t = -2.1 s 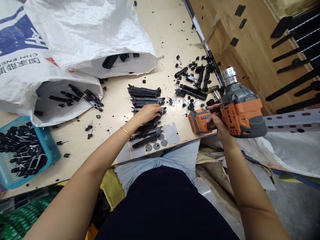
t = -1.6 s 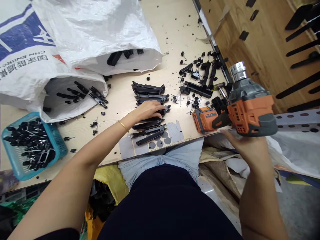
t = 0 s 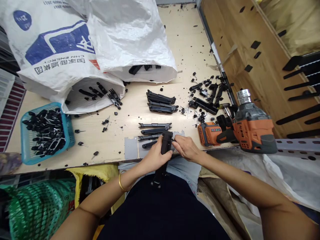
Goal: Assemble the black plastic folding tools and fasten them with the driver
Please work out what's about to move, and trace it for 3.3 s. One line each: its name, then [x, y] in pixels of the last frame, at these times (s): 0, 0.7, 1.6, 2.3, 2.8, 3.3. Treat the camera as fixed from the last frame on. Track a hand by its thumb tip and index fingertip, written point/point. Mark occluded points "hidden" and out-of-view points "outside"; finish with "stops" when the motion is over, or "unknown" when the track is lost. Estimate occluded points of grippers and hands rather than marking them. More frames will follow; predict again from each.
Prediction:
bunch of black folding tools: [162, 159] [165, 152] [159, 156] [151, 151] [149, 153] [143, 132]
stack of black folding tools: [162, 103] [162, 103] [162, 103] [161, 104] [160, 105] [172, 114]
group of black folding tools: [153, 133] [153, 133] [153, 133] [153, 133] [153, 133] [158, 123]
left hand: [171, 151]/[168, 140] [170, 151]/[168, 136] [168, 152]/[165, 141] [159, 143]/[156, 144] [141, 138]/[148, 143] [139, 120]/[143, 120]
right hand: [171, 145]/[177, 147] [177, 139]/[177, 146] [168, 146]/[173, 149] [167, 100]/[169, 100] [158, 107]/[162, 97] [166, 110]/[166, 114]

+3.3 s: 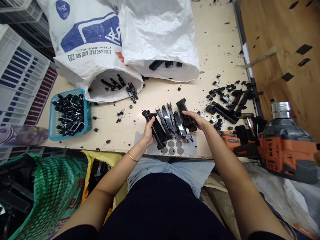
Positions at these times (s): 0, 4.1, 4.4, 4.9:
yellow woven sack: [102, 175] [91, 194] [79, 203] [104, 162]
left hand: [153, 117]/[156, 118] [39, 229]/outside [108, 164]/[108, 171] [145, 123]/[145, 122]
right hand: [181, 112]/[180, 115] [121, 169]/[124, 172] [115, 174]/[124, 175] [194, 127]/[194, 124]

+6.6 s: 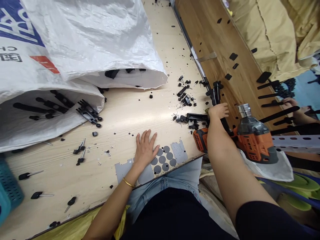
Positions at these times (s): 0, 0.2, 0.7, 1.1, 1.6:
bunch of black plastic handle parts: [216, 95] [211, 97] [195, 89] [172, 82] hidden
right hand: [220, 108]/[223, 106] [223, 108]/[223, 106] [210, 87]/[208, 87] [184, 85]/[183, 80] unknown

